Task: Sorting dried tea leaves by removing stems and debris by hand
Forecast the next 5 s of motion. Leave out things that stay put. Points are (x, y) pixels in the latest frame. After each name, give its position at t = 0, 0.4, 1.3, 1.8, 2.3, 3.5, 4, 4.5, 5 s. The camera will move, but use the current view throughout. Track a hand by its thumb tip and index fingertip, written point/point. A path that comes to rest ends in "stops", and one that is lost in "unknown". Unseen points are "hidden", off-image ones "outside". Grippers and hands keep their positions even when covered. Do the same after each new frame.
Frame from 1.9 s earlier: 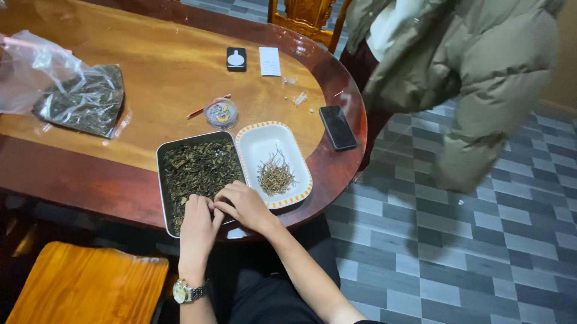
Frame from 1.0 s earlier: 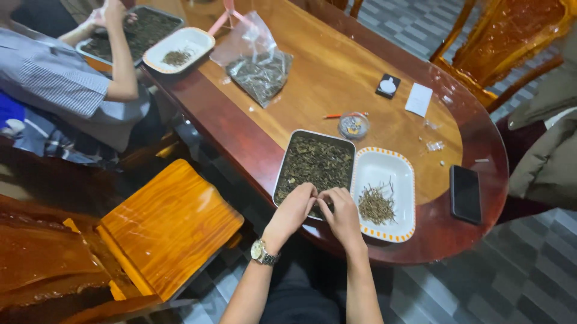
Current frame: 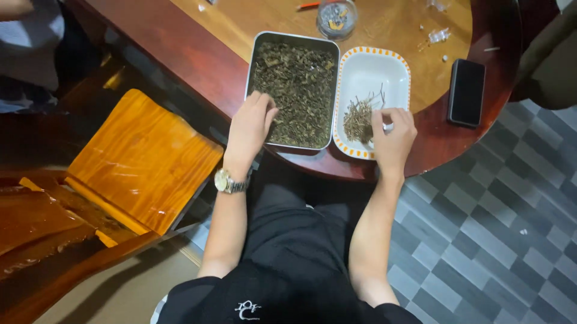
left hand: (279, 108)/(273, 110) (285, 102)/(279, 97) (281, 101)/(278, 97) (280, 94)/(285, 92) (282, 102)/(283, 101) (285, 122)/(279, 116) (306, 100)/(287, 75) (302, 125)/(301, 103) (296, 115)/(272, 93)
right hand: (374, 111)/(376, 119) (366, 114)/(370, 121) (360, 114)/(363, 121) (361, 117)/(361, 123) (346, 114)/(349, 120) (347, 110)/(348, 112) (362, 118)/(367, 117) (358, 118)/(363, 118) (357, 118)/(361, 118)

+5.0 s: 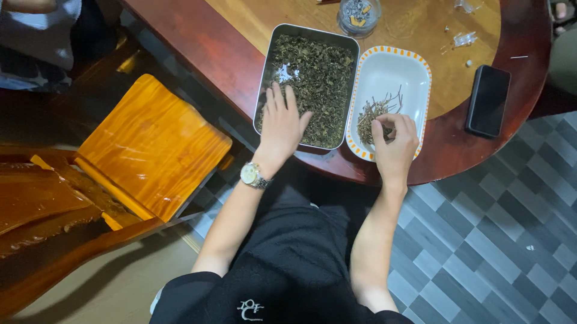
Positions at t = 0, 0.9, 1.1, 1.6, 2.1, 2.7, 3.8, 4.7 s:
left hand: (311, 113)/(289, 89) (277, 82)/(276, 86) (277, 81)/(277, 84) (279, 84)/(281, 85) (283, 87)/(284, 85) (298, 90)/(295, 80) (374, 130)/(380, 124) (286, 125)/(283, 107)

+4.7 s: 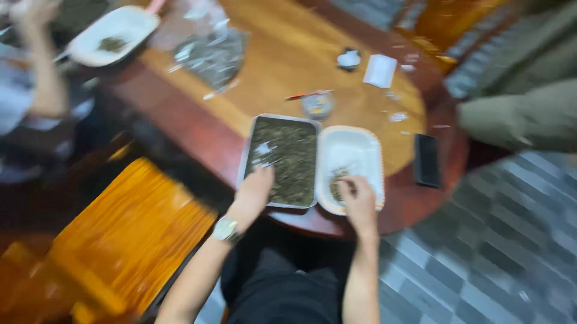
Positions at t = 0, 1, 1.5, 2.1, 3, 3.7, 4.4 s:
left hand: (269, 191)/(266, 176) (293, 154)/(296, 147) (283, 148)/(281, 153) (280, 167)/(277, 168) (273, 178)/(273, 169) (274, 170)/(272, 167) (274, 171)/(278, 169)

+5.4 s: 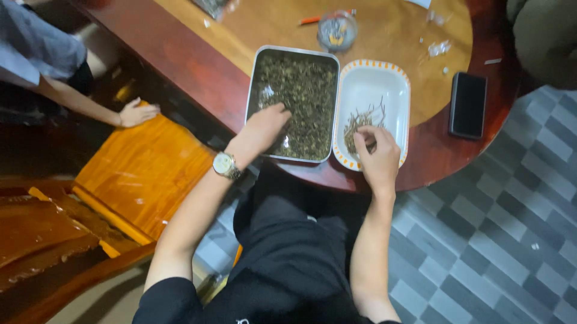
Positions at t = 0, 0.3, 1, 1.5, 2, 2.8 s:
left hand: (281, 125)/(285, 122) (277, 124)/(284, 122) (287, 127)/(286, 123) (287, 132)/(286, 130) (272, 127)/(264, 124) (284, 112)/(286, 114)
right hand: (356, 134)/(361, 130) (356, 134)/(360, 132) (313, 130)/(314, 126) (302, 130)/(304, 131) (365, 132)/(365, 129) (363, 131)/(364, 129)

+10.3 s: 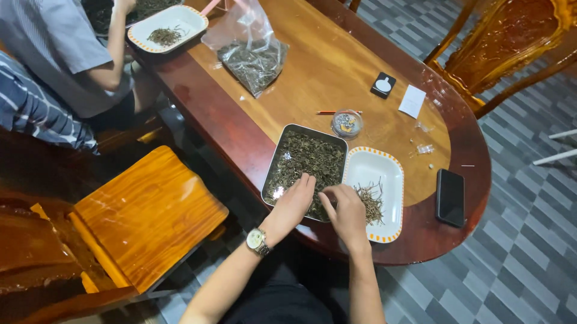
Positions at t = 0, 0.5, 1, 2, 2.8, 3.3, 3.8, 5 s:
small dried tea sprig: hidden (318, 191) (319, 192) (328, 198) hidden hidden hidden hidden
left hand: (309, 198)/(311, 189) (313, 192)/(316, 195) (317, 195)/(317, 194) (311, 194)/(312, 192) (290, 169)/(294, 169) (283, 170)/(294, 167) (326, 203)/(328, 200) (290, 151)/(289, 152)
right hand: (320, 195)/(324, 193) (319, 192)/(320, 191) (319, 195)/(321, 193) (329, 197)/(329, 197) (364, 206)/(362, 208) (380, 208)/(381, 207) (330, 200)/(331, 200) (367, 207)/(370, 203)

